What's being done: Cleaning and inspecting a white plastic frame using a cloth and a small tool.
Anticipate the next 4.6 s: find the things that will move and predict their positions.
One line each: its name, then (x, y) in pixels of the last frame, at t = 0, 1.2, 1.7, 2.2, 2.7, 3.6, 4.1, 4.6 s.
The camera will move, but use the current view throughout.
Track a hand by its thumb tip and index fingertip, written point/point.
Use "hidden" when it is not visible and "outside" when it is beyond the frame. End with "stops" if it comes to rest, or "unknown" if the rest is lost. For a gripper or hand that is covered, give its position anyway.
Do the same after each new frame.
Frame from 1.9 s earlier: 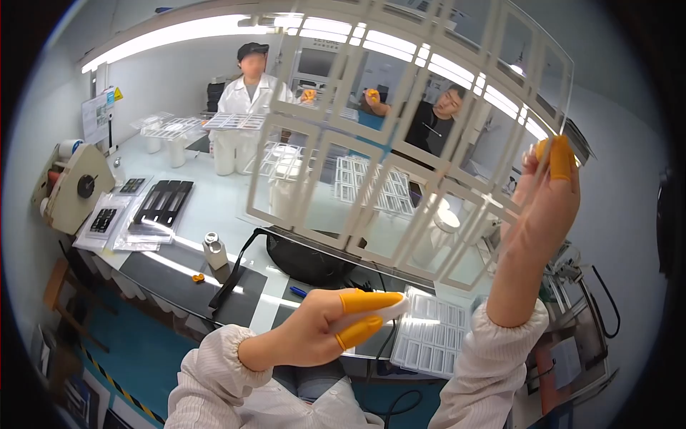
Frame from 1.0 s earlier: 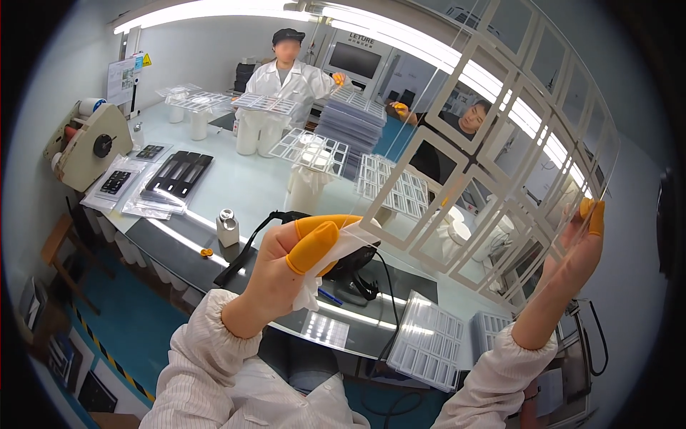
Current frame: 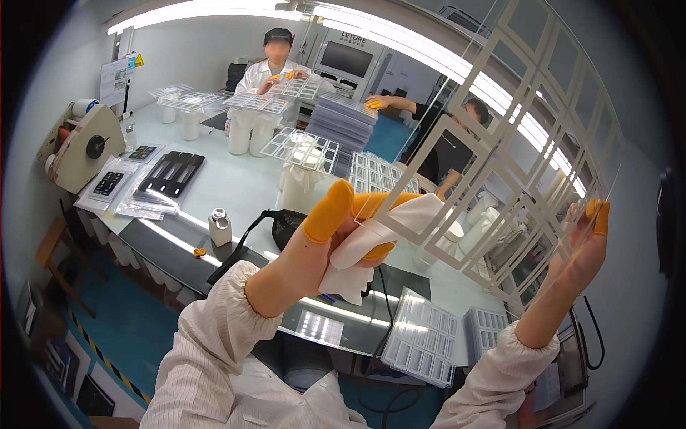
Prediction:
clear sheet with white frames: (514, 177) (504, 169) (495, 190) (484, 195) (477, 206) (482, 219) (464, 239) (451, 254)
white cloth: (370, 245) (349, 233) (328, 252) (326, 265) (348, 243) (348, 252) (328, 263) (313, 280)
left hand: (321, 179)/(406, 207) (347, 196)/(377, 169) (342, 241)/(352, 205) (345, 255)/(352, 227) (348, 232)/(374, 214) (353, 242)/(371, 212) (347, 265)/(354, 240) (328, 278)/(336, 260)
right hand: (605, 208)/(594, 204) (594, 212)/(585, 207) (587, 240)/(581, 228) (577, 257)/(574, 240) (571, 254)/(563, 242) (564, 247)/(556, 244) (561, 270)/(558, 256) (549, 294)/(552, 276)

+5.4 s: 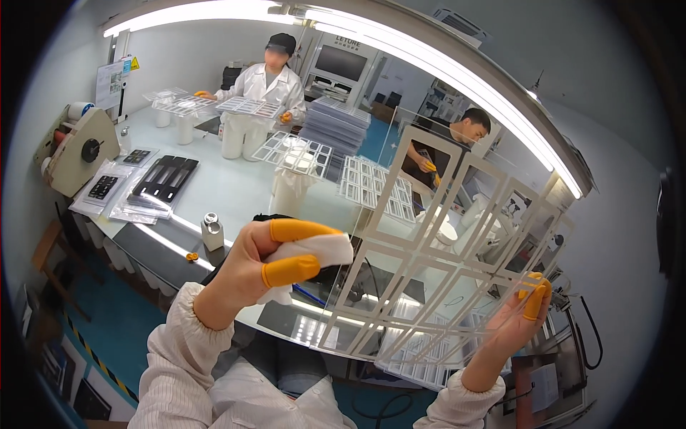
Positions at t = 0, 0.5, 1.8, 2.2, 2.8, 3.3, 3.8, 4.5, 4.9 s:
clear sheet with white frames: (442, 263) (439, 268) (433, 274) (425, 272) (419, 268) (411, 268) (413, 267) (437, 269) (418, 251)
white cloth: (305, 257) (330, 231) (325, 186) (311, 190) (336, 204) (404, 227) (297, 115) (431, 161) (441, 253)
left hand: (312, 274)/(329, 241) (294, 184)/(338, 188) (328, 191)/(344, 138) (306, 180)/(321, 137) (310, 159)/(359, 164) (375, 162)/(416, 189) (288, 81)/(303, 65) (395, 207)/(423, 184) (407, 287)/(408, 276)
right hand: (541, 296)/(541, 280) (539, 294)/(538, 278) (532, 298)/(535, 280) (528, 304)/(529, 284) (536, 307)/(538, 287) (533, 299)/(534, 280) (537, 305)/(540, 283) (537, 309)/(537, 289) (532, 310)/(533, 287)

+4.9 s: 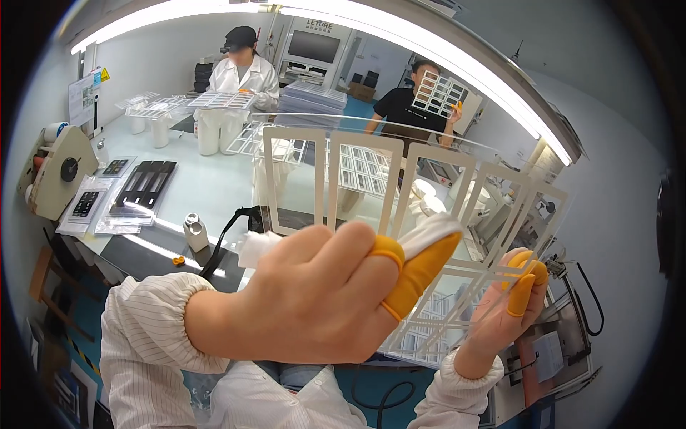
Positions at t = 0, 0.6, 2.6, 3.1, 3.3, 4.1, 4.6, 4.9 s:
clear sheet with white frames: (402, 231) (403, 235) (376, 246) (380, 215) (377, 197) (385, 219) (386, 214) (379, 211)
white cloth: (423, 234) (440, 245) (238, 95) (447, 250) (462, 193) (450, 225) (403, 353) (350, 395)
left hand: (389, 274)/(388, 263) (386, 285)/(379, 291) (214, 74)/(246, 64) (408, 288)/(425, 266) (415, 239)/(453, 210) (414, 276)/(436, 253) (369, 370)/(380, 350) (334, 398)/(338, 392)
right hand: (530, 287)/(530, 262) (521, 289)/(522, 273) (503, 272)/(507, 257) (482, 261)/(494, 250) (476, 260)/(494, 252) (479, 267)/(484, 262) (502, 252)/(505, 237) (508, 249)/(507, 235)

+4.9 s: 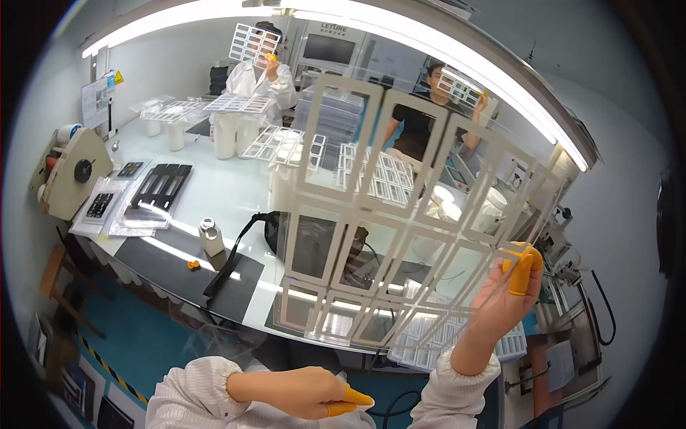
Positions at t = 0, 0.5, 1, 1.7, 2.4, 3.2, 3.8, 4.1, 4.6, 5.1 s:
clear sheet with white frames: (402, 225) (386, 218) (278, 223) (241, 220) (277, 204) (270, 218) (268, 218) (299, 226) (399, 219) (439, 218)
white cloth: (364, 406) (369, 350) (294, 324) (264, 303) (285, 296) (285, 315) (284, 319) (292, 331) (346, 300) (335, 276)
blue pen: (313, 290) (313, 290) (313, 290) (301, 292) (303, 317) (383, 210) (401, 203) (392, 213) (482, 210) (505, 234)
left hand: (348, 409)/(352, 403) (374, 361)/(376, 352) (301, 319)/(302, 314) (258, 290)/(264, 285) (272, 270)/(284, 268) (287, 312)/(287, 306) (283, 314)/(285, 308) (282, 320)/(290, 315) (359, 304)/(344, 299) (388, 281)/(380, 284)
right hand: (529, 267)/(528, 253) (506, 255)/(503, 241) (375, 234)/(364, 227) (310, 302)/(315, 295) (308, 330)/(304, 331) (391, 228)/(397, 218) (399, 229)/(402, 224) (379, 226)/(380, 226) (459, 212)/(457, 217) (485, 225)/(482, 235)

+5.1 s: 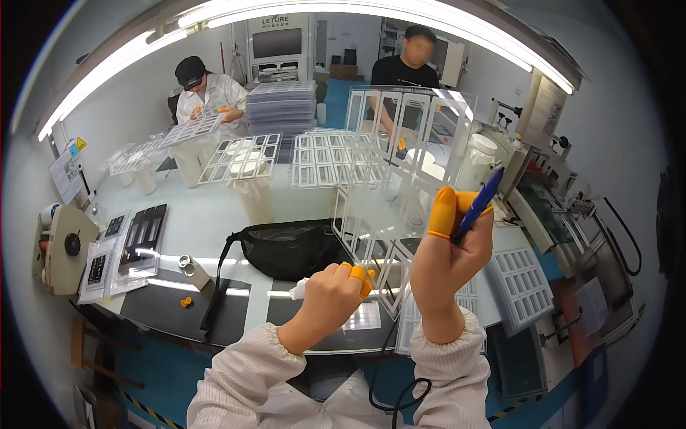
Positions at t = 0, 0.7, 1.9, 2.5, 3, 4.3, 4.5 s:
clear sheet with white frames: (402, 193) (437, 160) (433, 169) stops
white cloth: (301, 289) (433, 207) (329, 296) (284, 329) (246, 330) (185, 263) (185, 263)
blue pen: (478, 205) (518, 291) (343, 276) (237, 338) (225, 321) (269, 316) (269, 316)
left hand: (363, 279)/(353, 285) (434, 188)/(439, 192) (312, 256)/(320, 274) (266, 303)/(274, 311) (226, 309)/(233, 310) (242, 264)/(242, 258) (303, 286)/(310, 281)
right hand: (448, 197)/(448, 211) (493, 313)/(491, 309) (387, 326)/(387, 319) (317, 338)/(316, 333) (307, 324)/(301, 308) (417, 362)/(425, 344) (450, 333)/(457, 322)

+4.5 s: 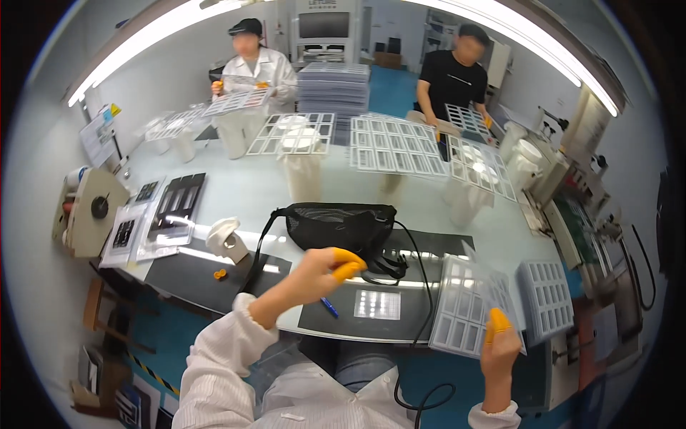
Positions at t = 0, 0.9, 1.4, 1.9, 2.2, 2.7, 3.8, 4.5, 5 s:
clear sheet with white frames: (475, 306) (318, 290) (298, 339) (308, 343) (312, 344) (303, 340) (296, 332) (291, 290) (337, 256)
transparent protective film: hidden hidden hidden hidden hidden hidden (277, 336) (247, 377) (242, 362)
left hand: (352, 269)/(360, 264) (254, 296)/(265, 281) (307, 271)/(299, 254) (330, 268)/(326, 261) (323, 270)/(324, 253) (309, 277)/(310, 274) (302, 354)/(295, 349) (264, 404)/(255, 405) (260, 394)/(262, 390)
right hand: (485, 329)/(492, 318) (383, 298)/(380, 279) (334, 331)/(329, 309) (347, 333)/(340, 314) (351, 333)/(343, 315) (348, 342)/(342, 328) (329, 327)/(326, 317) (343, 251)/(337, 251) (416, 202)/(403, 202)

